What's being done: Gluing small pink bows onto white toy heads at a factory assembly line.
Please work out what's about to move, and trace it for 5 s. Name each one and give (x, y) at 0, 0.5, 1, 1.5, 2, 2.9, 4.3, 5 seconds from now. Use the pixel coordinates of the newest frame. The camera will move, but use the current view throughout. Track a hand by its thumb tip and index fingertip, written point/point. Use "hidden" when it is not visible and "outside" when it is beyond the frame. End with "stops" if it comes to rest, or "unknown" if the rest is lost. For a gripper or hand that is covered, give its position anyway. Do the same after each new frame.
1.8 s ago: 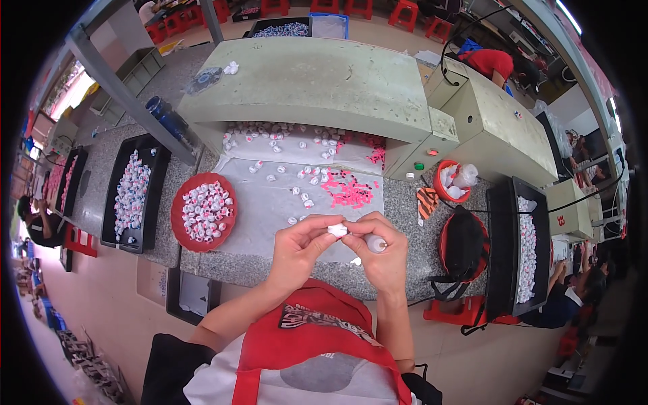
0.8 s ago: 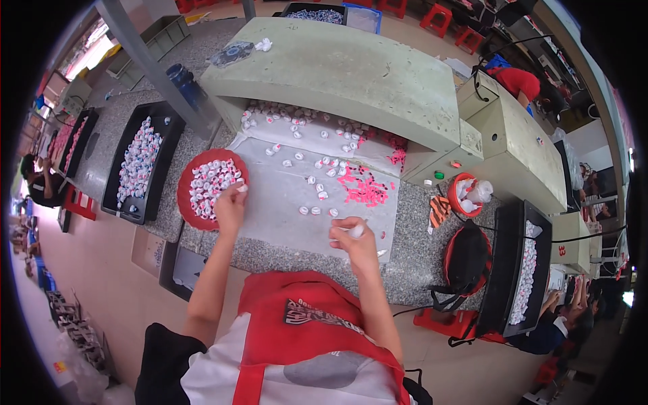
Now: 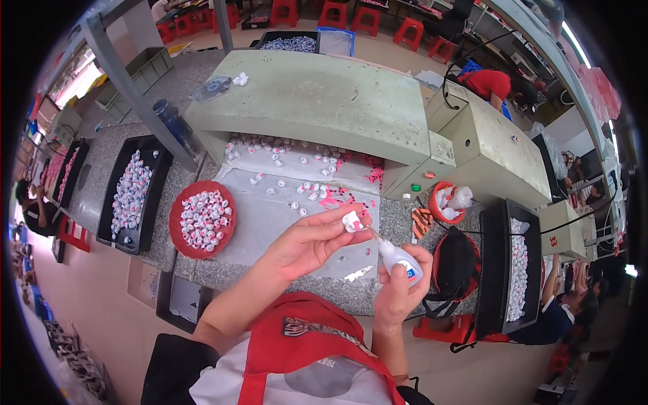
small glue bottle: (399, 262) (391, 294) (388, 293) (388, 293) (388, 298) (374, 234) (370, 254) (370, 252)
white toy head: (352, 222) (347, 237) (345, 238) (343, 238) (339, 237) (316, 222) (336, 238) (331, 234)
left hand: (341, 222)/(356, 203) (346, 249)/(342, 225) (346, 251)/(342, 226) (341, 250)/(340, 225) (339, 254)/(336, 225) (318, 237)/(316, 212) (332, 250)/(336, 226) (322, 235)/(329, 222)
right hand: (397, 263)/(408, 246) (379, 291)/(395, 277) (374, 290)/(389, 275) (373, 287)/(389, 274) (375, 293)/(392, 277) (368, 236)/(372, 229) (343, 246)/(349, 240) (341, 247)/(348, 230)

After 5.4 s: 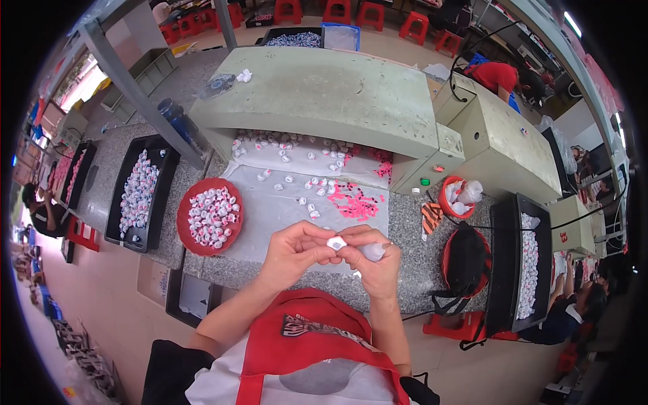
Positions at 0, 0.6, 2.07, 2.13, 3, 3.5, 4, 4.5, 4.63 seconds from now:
small glue bottle: (373, 251) (358, 236) (381, 282) (379, 283) (386, 285) (400, 259) (385, 244) (402, 250) (401, 253)
white toy head: hidden (308, 228) (340, 227) (340, 228) (335, 228) (333, 223) (335, 227) (344, 229) (344, 231)
small pink bow: hidden hidden (377, 242) (377, 242) (377, 242) (372, 241) (368, 240) stops
left hand: (330, 250)/(332, 230) (266, 222)/(264, 208) (338, 239)/(338, 213) (336, 240)/(338, 214) (333, 242)/(333, 214) (330, 238)/(330, 209) (334, 239)/(335, 216) (344, 241)/(344, 218) (343, 243)/(343, 218)
right hand: (341, 250)/(346, 237) (338, 233)/(343, 229) (367, 274)/(384, 258) (365, 275)/(381, 260) (370, 278)/(385, 263) (392, 259)/(397, 242) (375, 248)/(384, 247) (370, 246)/(373, 239) (370, 250)/(372, 240)

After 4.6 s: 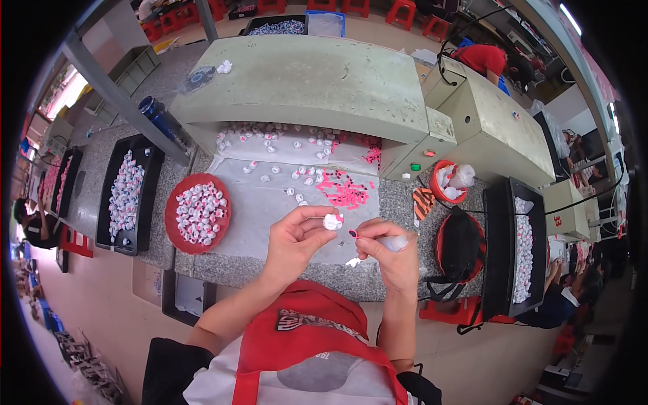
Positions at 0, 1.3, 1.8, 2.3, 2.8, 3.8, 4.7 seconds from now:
small glue bottle: (393, 243) (376, 253) (378, 252) (376, 248) (377, 253) (389, 237) (383, 283)
white toy head: (332, 222) (337, 230) (338, 235) (335, 229) (337, 244) hidden hidden
left hand: (331, 235)/(330, 209) (334, 245)/(333, 219) (331, 243)/(338, 225) (330, 235)/(335, 217) (329, 254)/(332, 234) (327, 217)/(330, 214) (336, 241)/(335, 216)
right hand: (360, 241)/(361, 231) (345, 238)/(351, 236) (342, 246)/(351, 232) (343, 241)/(350, 229) (343, 247)/(349, 232) (376, 240)/(390, 227) (370, 277)/(383, 263)

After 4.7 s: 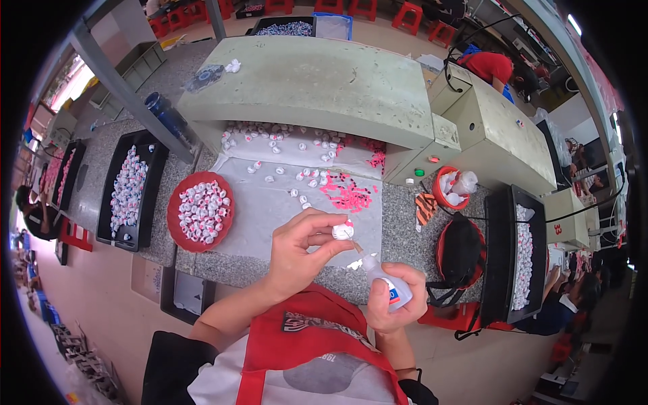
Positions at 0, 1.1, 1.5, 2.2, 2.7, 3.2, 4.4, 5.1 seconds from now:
small glue bottle: (387, 287) (390, 291) (391, 291) (371, 210) (369, 225) (391, 252) (371, 262) (356, 246)
white toy head: (343, 231) (340, 228) (337, 229) (316, 217) (320, 221) (354, 229) (347, 241) (321, 240)
left hand: (341, 243)/(341, 218) (338, 244)/(340, 211) (335, 246)/(337, 213) (313, 230)/(314, 203) (320, 234)/(323, 207) (349, 240)/(357, 215) (335, 238)/(339, 221) (321, 247)/(317, 232)
right hand: (374, 281)/(388, 267) (374, 284)/(390, 270) (374, 283)/(390, 270) (358, 211)/(368, 209) (363, 224)/(369, 220) (360, 245)/(367, 237) (351, 252)/(361, 236) (331, 241)/(331, 240)

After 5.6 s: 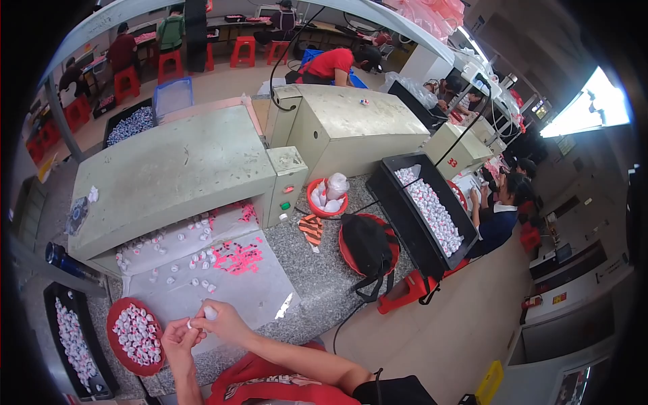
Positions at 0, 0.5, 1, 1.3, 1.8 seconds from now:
small glue bottle: (210, 313) (266, 306) (357, 303) (342, 293) (294, 294)
left hand: (192, 329)/(186, 321) (171, 289)/(163, 276) (241, 211)/(230, 205) (197, 225)/(191, 221) (195, 281)/(189, 271)
right hand: (194, 321)/(199, 321) (245, 312)/(248, 310) (338, 307)/(341, 306) (327, 300)/(329, 298) (279, 297)/(280, 294)

